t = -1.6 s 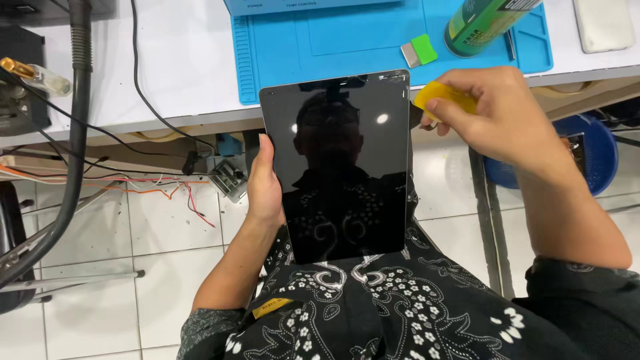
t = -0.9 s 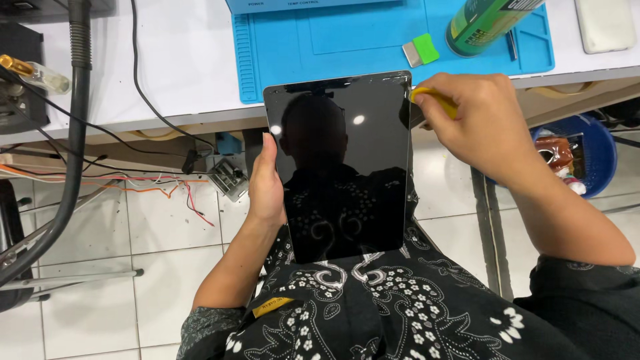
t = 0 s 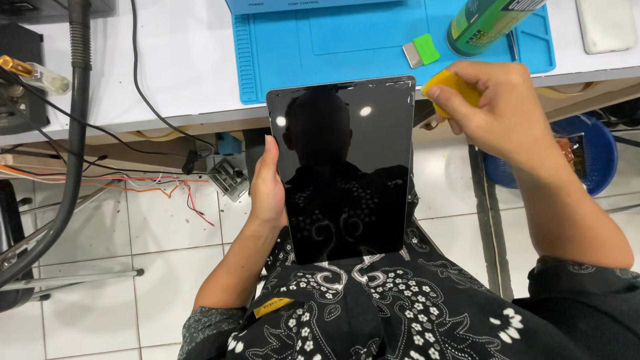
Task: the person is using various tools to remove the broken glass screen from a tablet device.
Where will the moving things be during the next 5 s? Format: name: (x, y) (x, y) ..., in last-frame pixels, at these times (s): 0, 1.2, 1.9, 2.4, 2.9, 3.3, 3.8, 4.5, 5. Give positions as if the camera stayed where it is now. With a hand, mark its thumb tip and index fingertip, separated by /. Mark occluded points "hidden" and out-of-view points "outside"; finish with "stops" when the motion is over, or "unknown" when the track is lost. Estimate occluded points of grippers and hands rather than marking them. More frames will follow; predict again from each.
black tablet with cracked screen: (345, 168) (345, 169) (332, 166) (341, 166) (337, 163) (331, 160) stops
yellow plastic pry card: (450, 88) (446, 44) (386, 51) (378, 51) stops
metal tweezers: (514, 46) (514, 46) (514, 46) (555, 48) (588, 50) (397, 79) (378, 75) (373, 76) (377, 64)
left hand: (267, 139)/(290, 135) (268, 140)/(305, 133) (259, 134)/(280, 127) (270, 127)/(279, 129) (270, 124)/(277, 129) stops
right hand: (428, 90)/(432, 114) (437, 43)/(441, 39) (375, 63)/(397, 22) (518, 24)/(537, 34) (594, 62)/(597, 51) (402, 84)/(400, 79) (385, 80)/(375, 69) (383, 81)/(379, 70) (385, 66)/(386, 62)

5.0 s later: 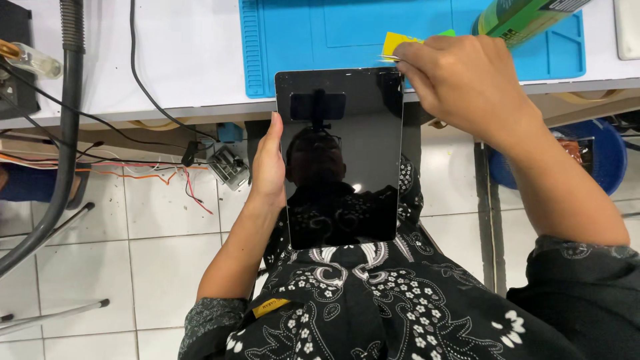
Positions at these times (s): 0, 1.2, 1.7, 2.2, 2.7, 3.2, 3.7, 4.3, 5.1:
metal tweezers: (398, 60) (399, 71) (395, 69) (412, 61) (387, 70) (400, 24) (422, 36) (392, 70) (389, 70)
left hand: (275, 115)/(280, 122) (276, 115)/(293, 112) (277, 117)/(279, 122) (278, 117)/(284, 119) stops
right hand: (405, 62)/(407, 57) (408, 74)/(403, 64) (403, 71)/(400, 62) (415, 66)/(407, 51) (395, 69)/(389, 66) (402, 29)/(420, 34) (432, 50)/(421, 27) (401, 71)/(403, 66) (396, 70)/(395, 64)

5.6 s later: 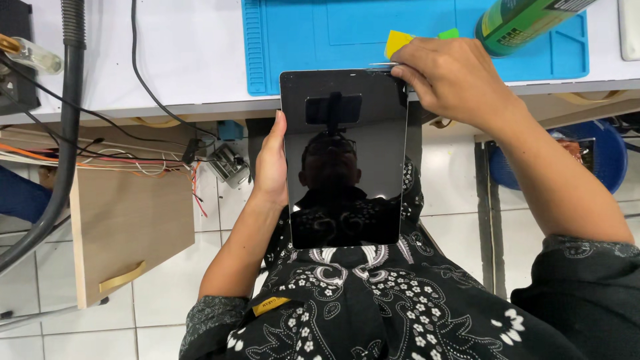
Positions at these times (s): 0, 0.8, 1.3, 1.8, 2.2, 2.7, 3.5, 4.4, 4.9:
metal tweezers: (390, 67) (393, 72) (395, 72) (394, 72) (394, 71) (408, 65) (372, 85) (405, 62) (391, 74)
left hand: (281, 116)/(288, 114) (282, 117)/(283, 119) (282, 116)/(285, 117) (282, 118)/(285, 118) (283, 117)/(286, 117) (284, 118)/(288, 118) (284, 117)/(291, 113) (283, 114)/(303, 106) (283, 117)/(295, 113)
right hand: (397, 68)/(398, 63) (404, 75)/(402, 67) (408, 73)/(406, 66) (404, 76)/(402, 68) (406, 74)/(407, 69) (392, 75)/(397, 57) (397, 73)/(388, 77) (398, 77)/(410, 45) (399, 75)/(400, 68)

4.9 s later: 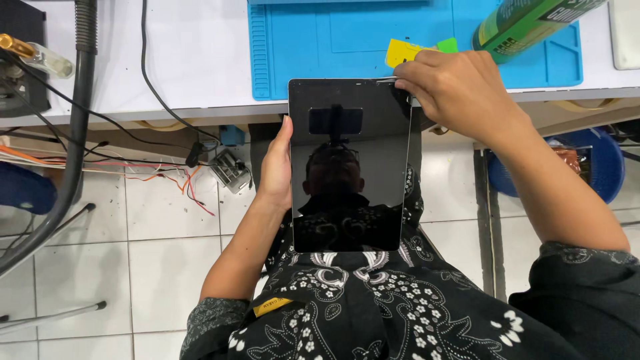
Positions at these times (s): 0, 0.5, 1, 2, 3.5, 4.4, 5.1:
metal tweezers: (392, 80) (413, 75) (410, 71) (389, 81) (374, 83) (368, 84) (358, 107)
left hand: (287, 120)/(299, 117) (287, 117)/(311, 106) (288, 121)/(295, 117) (288, 120)/(294, 117) (288, 122)/(296, 120) (290, 121)/(292, 122) (279, 131)/(297, 128)
right hand: (401, 81)/(401, 75) (428, 83)/(385, 72) (407, 81)/(384, 72) (399, 83)/(398, 77) (385, 89)/(382, 75) (380, 88)/(373, 73) (369, 101)/(364, 101)

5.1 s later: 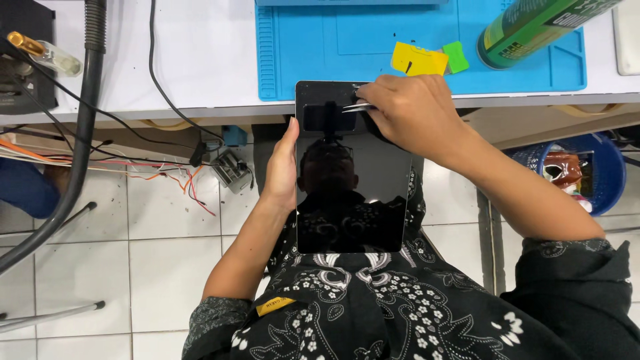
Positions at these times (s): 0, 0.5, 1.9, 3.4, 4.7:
metal tweezers: (362, 107) (362, 97) (407, 82) (375, 100) (384, 101)
left hand: (283, 130)/(300, 128) (293, 120)/(300, 119) (292, 122)/(294, 126) unknown
right hand: (373, 102)/(369, 101) (375, 96)/(379, 86) (421, 87)/(406, 76) (380, 117)/(372, 96) (385, 113)/(375, 97)

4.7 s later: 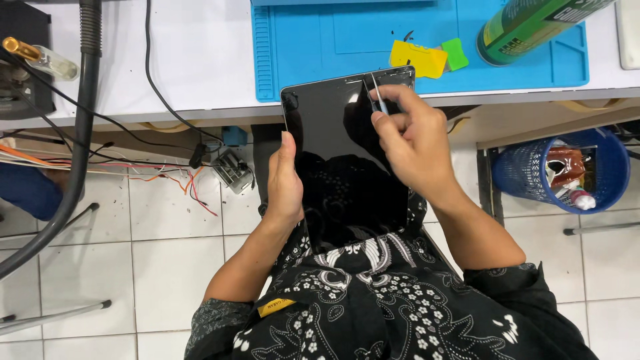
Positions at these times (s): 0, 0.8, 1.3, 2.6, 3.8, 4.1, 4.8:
metal tweezers: (380, 102) (391, 106) (422, 98) (396, 85) (389, 86) (385, 87) (427, 43)
right hand: (381, 114)/(371, 98) (387, 107)/(377, 91) (415, 88)/(410, 79) (415, 87)/(398, 77) (406, 85)/(407, 82) (418, 67)/(413, 77) (412, 55)/(410, 75)

